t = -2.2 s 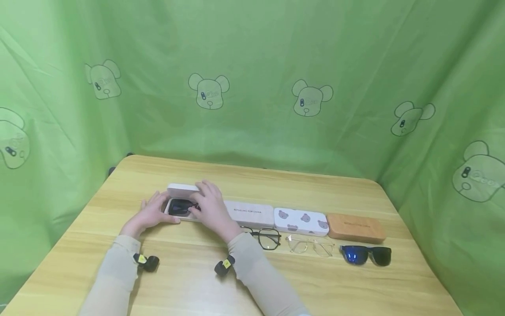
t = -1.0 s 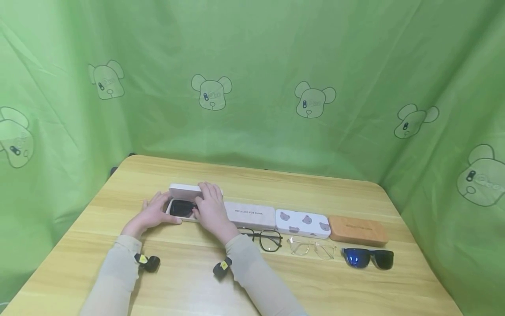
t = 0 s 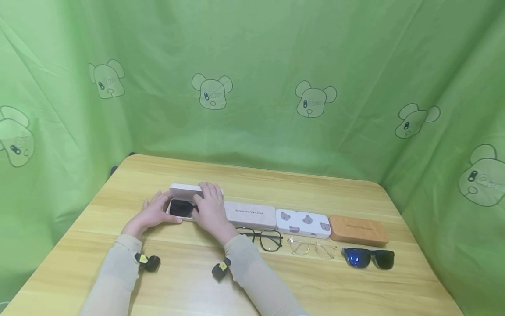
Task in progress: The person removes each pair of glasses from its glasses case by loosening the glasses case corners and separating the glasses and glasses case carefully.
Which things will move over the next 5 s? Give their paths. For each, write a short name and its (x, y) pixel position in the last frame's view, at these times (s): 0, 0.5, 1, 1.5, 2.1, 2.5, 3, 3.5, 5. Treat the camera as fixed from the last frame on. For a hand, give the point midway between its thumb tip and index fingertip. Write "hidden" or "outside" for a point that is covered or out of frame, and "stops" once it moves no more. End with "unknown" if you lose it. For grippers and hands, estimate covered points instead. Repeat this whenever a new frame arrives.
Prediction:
black rectangular sunglasses: (192, 209) (192, 209) (192, 206) (193, 204) (193, 206) (193, 210) (194, 214) (194, 221) (195, 233)
right hand: (209, 207) (209, 207) (208, 205) (209, 204) (210, 205) (210, 207) (212, 211) (210, 219) (211, 230)

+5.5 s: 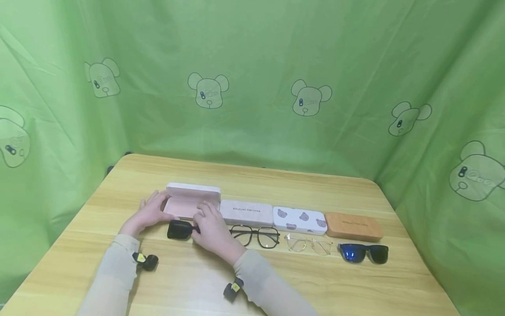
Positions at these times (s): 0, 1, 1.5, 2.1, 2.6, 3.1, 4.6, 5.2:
right hand: (209, 228) (209, 227) (210, 219) (214, 207) (215, 196) (213, 186) stops

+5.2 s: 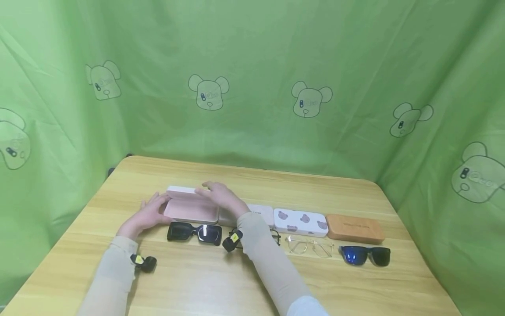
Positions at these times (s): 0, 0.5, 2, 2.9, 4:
right hand: (212, 186) (211, 190) (210, 205) (210, 210) unknown

